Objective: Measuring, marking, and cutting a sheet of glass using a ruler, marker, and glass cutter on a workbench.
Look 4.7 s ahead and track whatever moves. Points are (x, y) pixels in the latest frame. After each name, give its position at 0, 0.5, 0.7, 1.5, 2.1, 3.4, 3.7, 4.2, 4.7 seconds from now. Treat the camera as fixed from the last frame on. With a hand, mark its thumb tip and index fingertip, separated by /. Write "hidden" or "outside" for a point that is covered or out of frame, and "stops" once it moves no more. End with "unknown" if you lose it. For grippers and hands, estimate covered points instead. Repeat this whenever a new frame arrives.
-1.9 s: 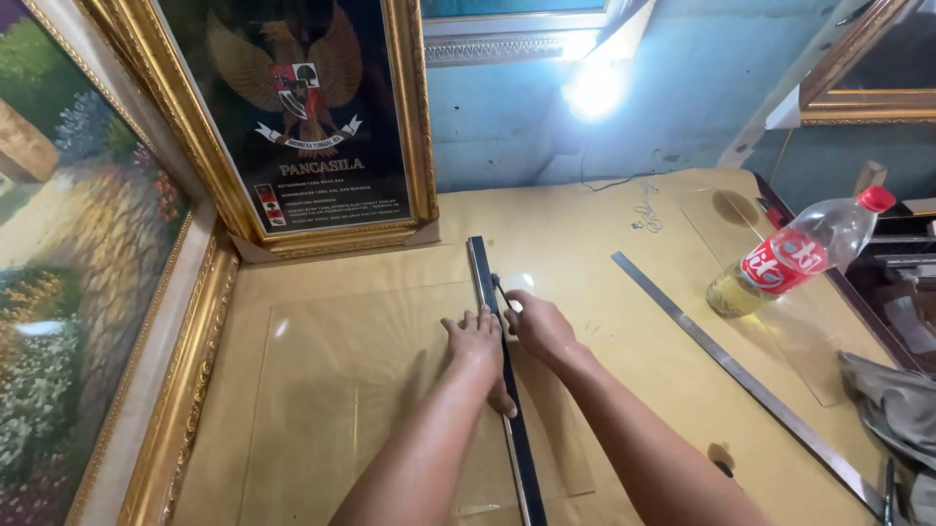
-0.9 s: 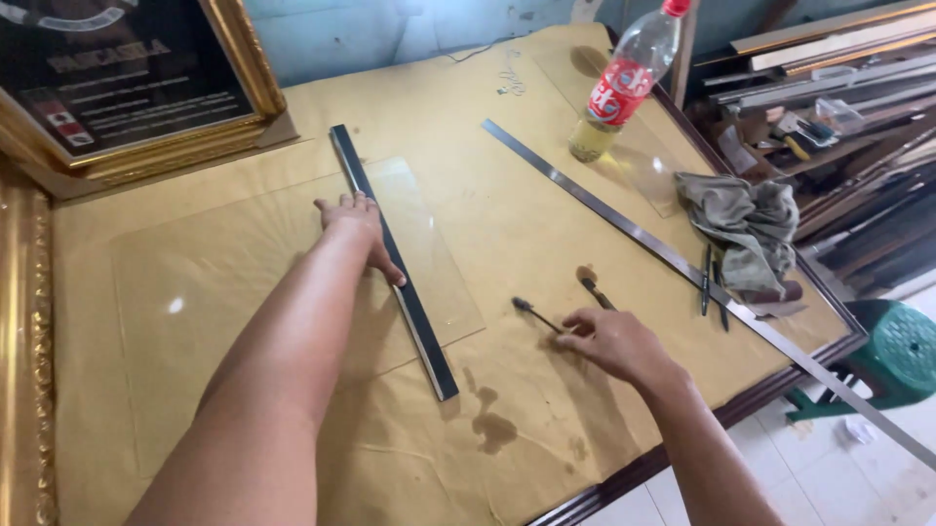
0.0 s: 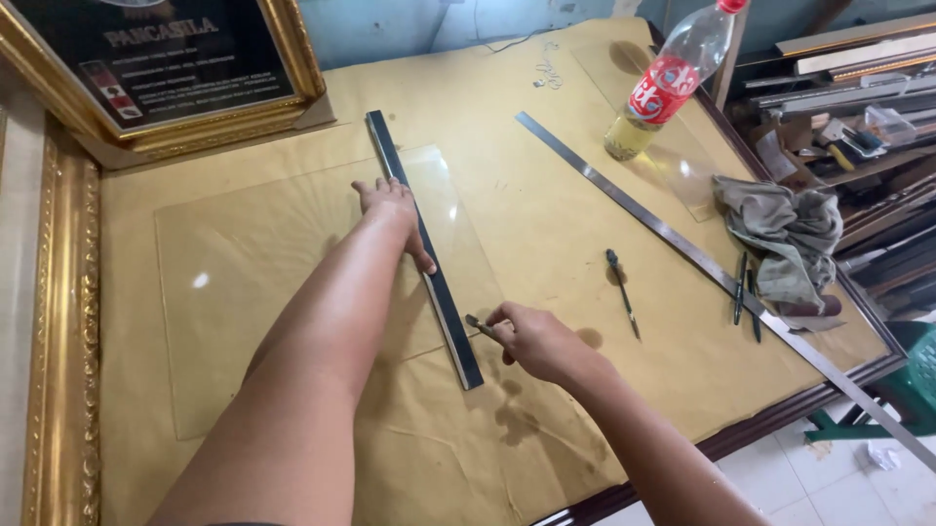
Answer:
brass-handled glass cutter: (487, 330) (461, 311) (437, 254) (394, 150) (391, 149) (404, 181) (422, 230) (460, 332) (491, 319)
left hand: (438, 273)/(405, 190) (435, 270)/(402, 192) (426, 261)/(400, 187) (411, 270)/(396, 189) (405, 267)/(394, 186) (420, 267)/(391, 186) (424, 272)/(393, 189) (433, 278)/(402, 197) (432, 280)/(403, 197)
right hand: (498, 331)/(492, 329) (468, 318)/(466, 316) (444, 257)/(444, 251) (403, 152)/(401, 151) (410, 151)/(406, 150) (430, 181)/(425, 178) (449, 228)/(446, 229) (458, 337)/(461, 333) (461, 349)/(496, 332)

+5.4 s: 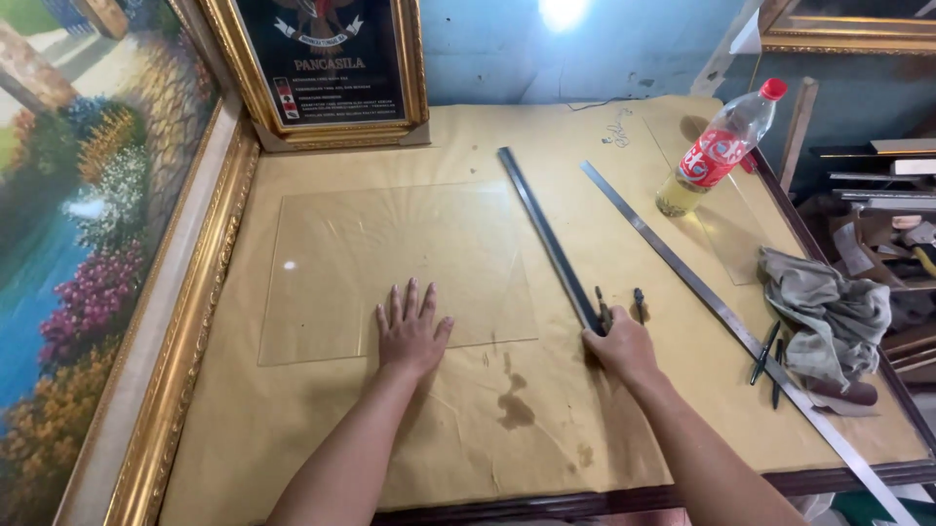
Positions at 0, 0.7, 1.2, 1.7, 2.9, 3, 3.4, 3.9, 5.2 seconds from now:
black straightedge bar: (551, 241) (591, 238) stops
brass-handled glass cutter: (604, 311) (638, 305) stops
large clear glass sheet: (398, 270) (401, 283) (396, 275) (374, 276) (368, 280) stops
narrow clear glass strip: hidden hidden hidden (512, 253) (613, 245) (631, 229) (785, 214) (729, 233) (729, 232)
curled brown sandpaper piece: (845, 397) (845, 397) (845, 397) (845, 397) (845, 397) (845, 397) (845, 397) hidden (864, 378)
left hand: (449, 318)/(432, 289) (291, 368)/(249, 368) (235, 334)/(252, 343) (261, 354)/(247, 340) (449, 286)/(459, 319) (476, 277)/(483, 322) (618, 274)/(640, 305) (719, 265)/(733, 292) (848, 378)/(833, 386)
right hand: (580, 330)/(601, 322) (512, 347)/(526, 317) (536, 316)/(530, 305) (533, 314)/(527, 296) (590, 324)/(591, 303) (618, 326)/(619, 304) (763, 301)/(764, 286) (777, 236)/(773, 230) (883, 380)/(883, 368)

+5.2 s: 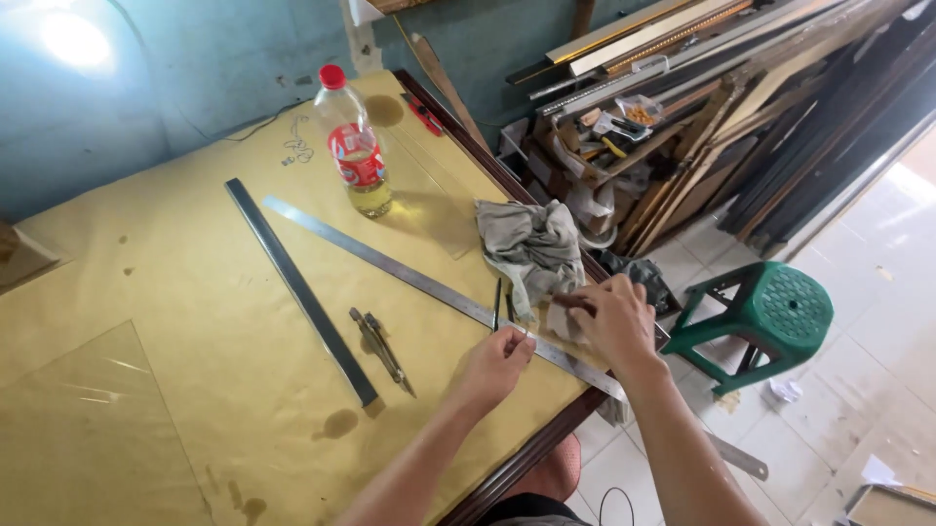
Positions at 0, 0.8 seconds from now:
curled brown sandpaper piece: (573, 310) (314, 356)
left hand: (530, 344)/(526, 355) outside
right hand: (576, 313)/(575, 299) (235, 394)/(230, 386)

